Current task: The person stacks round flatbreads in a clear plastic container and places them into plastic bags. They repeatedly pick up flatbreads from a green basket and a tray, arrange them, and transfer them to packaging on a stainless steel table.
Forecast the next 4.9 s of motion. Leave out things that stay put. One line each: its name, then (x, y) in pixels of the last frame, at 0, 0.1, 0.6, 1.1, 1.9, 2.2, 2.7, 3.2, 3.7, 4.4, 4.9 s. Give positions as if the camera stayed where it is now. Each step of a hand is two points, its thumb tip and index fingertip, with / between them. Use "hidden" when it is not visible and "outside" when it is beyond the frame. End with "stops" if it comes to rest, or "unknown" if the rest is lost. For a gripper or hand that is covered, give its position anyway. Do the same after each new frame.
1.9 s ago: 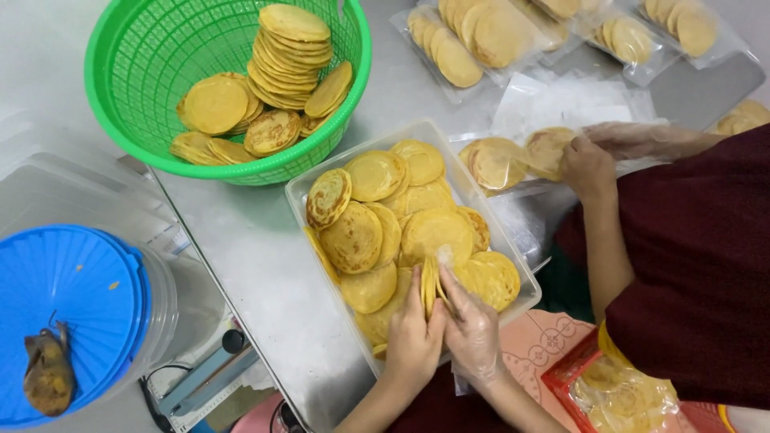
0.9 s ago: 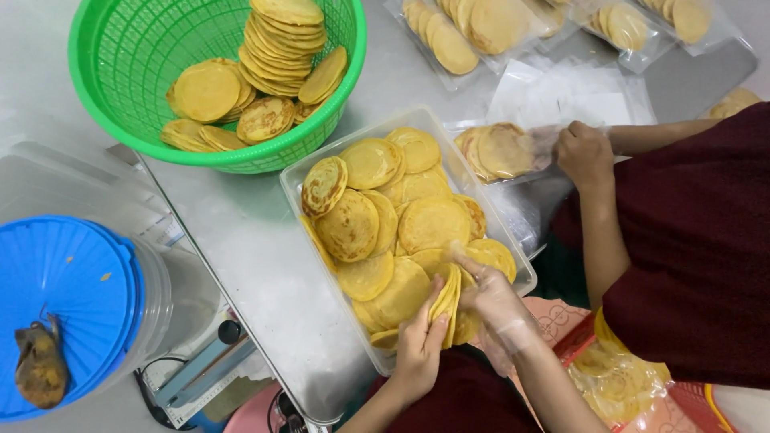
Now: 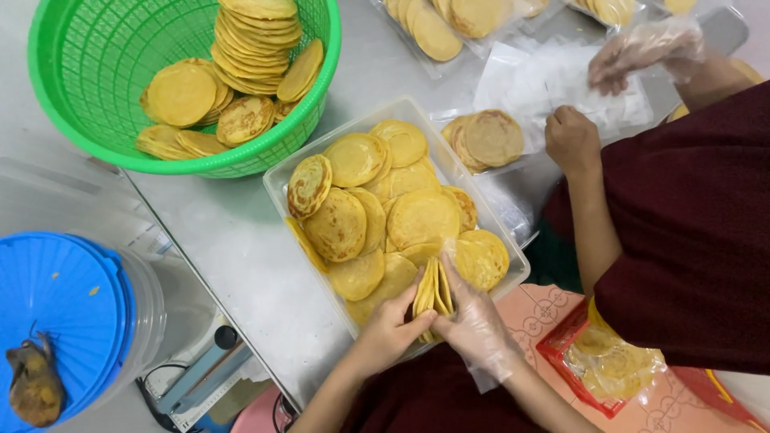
small stack of flatbreads: (432, 292) (429, 289) (429, 284) (435, 273) (458, 255) (431, 260) (426, 255) (434, 268) (424, 268) (431, 253) (413, 238)
left hand: (435, 312)/(429, 268) (430, 314)/(425, 265) (421, 307)/(412, 272) (431, 302)/(415, 266) (412, 277)/(397, 228) (427, 279)/(418, 236) (460, 284)/(417, 237) (456, 298)/(429, 250) (434, 300)/(405, 252) (450, 288)/(420, 231) (422, 259)/(406, 213)
right hand: (433, 320)/(440, 248) (437, 315)/(442, 249) (438, 304)/(433, 254) (438, 294)/(433, 246) (459, 278)/(465, 250) (422, 320)/(434, 256) (447, 256)/(439, 250) (448, 245)/(433, 249) (421, 268)/(413, 251) (447, 246)/(453, 227) (417, 283)/(422, 235)

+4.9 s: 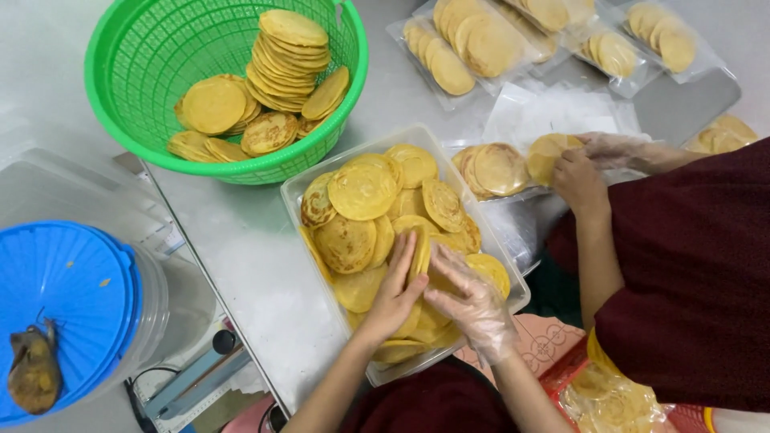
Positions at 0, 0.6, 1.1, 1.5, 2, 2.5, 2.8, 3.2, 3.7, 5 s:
tall stack of flatbreads: (286, 63) (286, 63) (286, 63) (286, 63) (286, 63) (289, 56) (286, 55) (284, 56) (285, 53) (385, 255)
small stack of flatbreads: (420, 255) (409, 248) (421, 251) (381, 258) (379, 255) (379, 255) (379, 255) hidden hidden hidden
plain yellow flatbread: hidden (415, 247) (433, 254) (481, 253) (448, 219) hidden hidden hidden hidden hidden
left hand: (429, 274)/(416, 229) (407, 256)/(404, 233) (404, 269)/(409, 256) (363, 259)/(367, 246) (301, 212)/(295, 193) (244, 61)/(252, 76) (261, 61)/(264, 80) (249, 46)/(267, 75) (239, 63)/(263, 80) (305, 264)/(301, 223)
right hand: (422, 296)/(430, 250) (400, 271)/(407, 243) (422, 273)/(426, 255) (483, 268)/(503, 240) (447, 261)/(449, 239) (394, 216)/(398, 174) (271, 5)/outside (261, 35)/(285, 14) outside/(317, 23) (478, 262)/(461, 220)

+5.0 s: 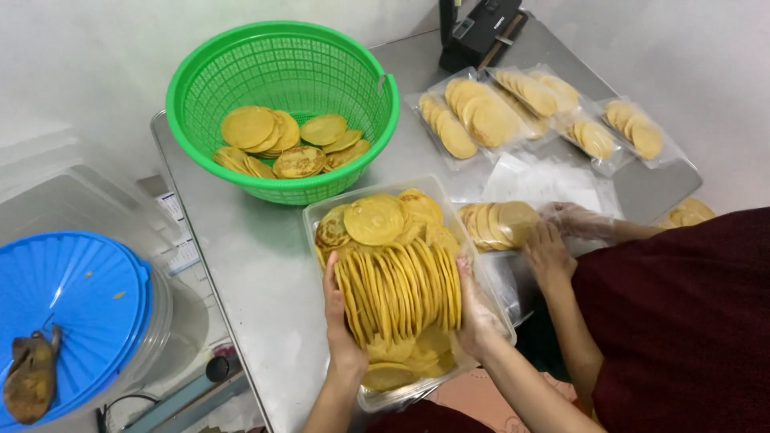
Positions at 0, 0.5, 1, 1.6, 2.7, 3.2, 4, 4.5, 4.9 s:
tall stack of flatbreads: (398, 292) (393, 291) (391, 294) (388, 292) (382, 293) stops
round yellow flatbread: hidden hidden hidden hidden hidden hidden (437, 274) (435, 229) (435, 229)
left hand: (338, 288)/(332, 254) (356, 290)/(335, 261) (350, 297)/(333, 269) (363, 297)/(332, 266) (358, 301)/(330, 268) stops
right hand: (480, 309)/(467, 269) (447, 265)/(435, 246) (442, 294)/(434, 268) (429, 270)/(429, 249) (428, 287)/(435, 264) (425, 296)/(426, 265) (439, 293)/(438, 278) (418, 305)/(422, 274) (428, 303)/(425, 269)

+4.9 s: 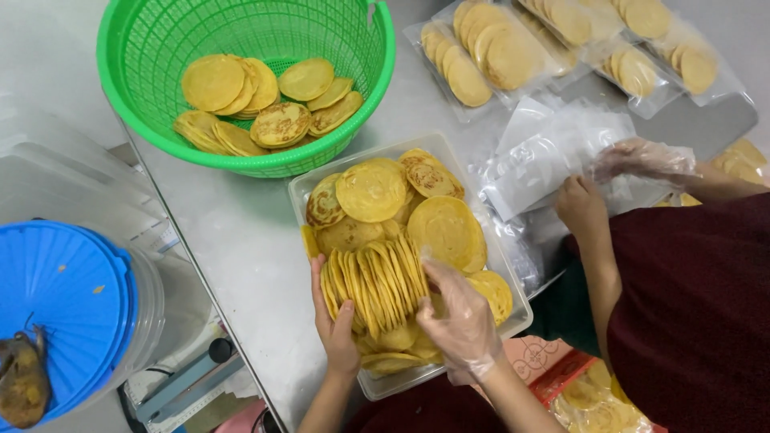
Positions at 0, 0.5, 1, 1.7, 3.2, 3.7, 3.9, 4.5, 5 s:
right hand: (429, 293)/(425, 260) (436, 291)/(426, 258) (431, 266)/(437, 262) (418, 279)/(409, 247) (406, 230)/(403, 243) (424, 237)/(419, 267) (416, 240)/(428, 276) (466, 230)/(469, 262) (416, 259)/(409, 270)

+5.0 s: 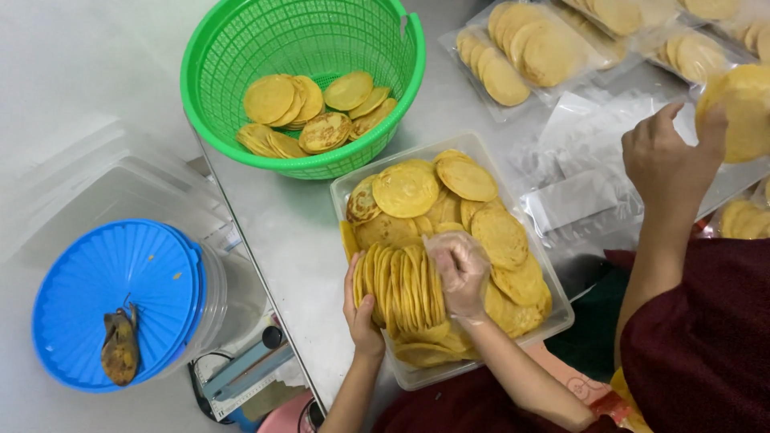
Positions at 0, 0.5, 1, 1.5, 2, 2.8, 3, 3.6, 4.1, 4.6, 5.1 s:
smooth yellow flatbread: (466, 179) (466, 179) (466, 179) (466, 179) (466, 179) (461, 174) (455, 165) (459, 200) (470, 204) (658, 159) (654, 167)
right hand: (437, 250)/(433, 262) (442, 260)/(466, 282) (448, 352)/(456, 320) (466, 318)/(467, 331) (470, 348)/(465, 329) (464, 186)/(478, 182) (461, 196)/(467, 189) (498, 207)/(500, 209) (501, 233)/(509, 203) (656, 196)/(656, 171) (653, 201)/(652, 179)

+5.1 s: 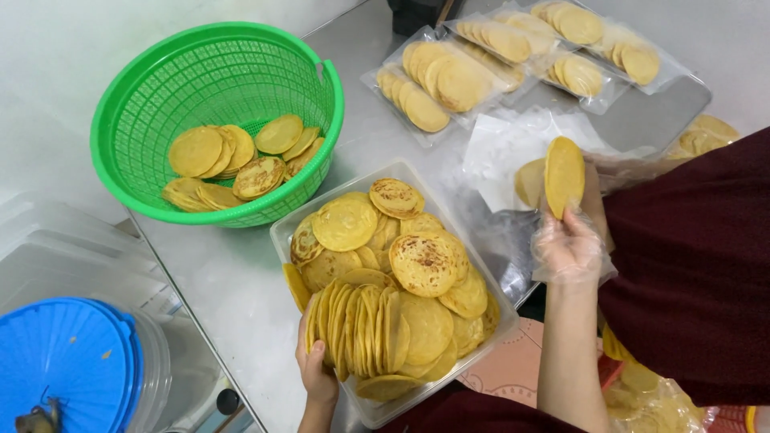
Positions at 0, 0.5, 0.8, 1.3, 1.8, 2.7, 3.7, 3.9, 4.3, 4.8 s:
tall stack of flatbreads: (355, 328) (357, 331) (360, 330) (370, 317) (368, 315) stops
smooth yellow flatbread: (563, 177) (563, 185) (719, 52) stops
round yellow flatbread: hidden hidden hidden hidden (410, 292) (402, 298) (387, 241) (395, 225) (408, 204) (408, 204)
left hand: (320, 339)/(314, 299) (322, 339)/(316, 298) (325, 335)/(311, 296) (352, 315)/(312, 288) (354, 325)/(320, 287) (338, 334)/(315, 288) (335, 337)/(300, 283) (344, 336)/(313, 282) (347, 334)/(306, 295) (349, 334)/(312, 297)
right hand: (567, 207)/(563, 188) (572, 214)/(579, 201) (518, 218)/(514, 225) (409, 332)/(408, 290) (417, 316)/(399, 293) (420, 314)/(405, 289) (383, 268)/(398, 265) (397, 242)/(416, 235) (387, 290)/(382, 262) (390, 298)/(357, 271)

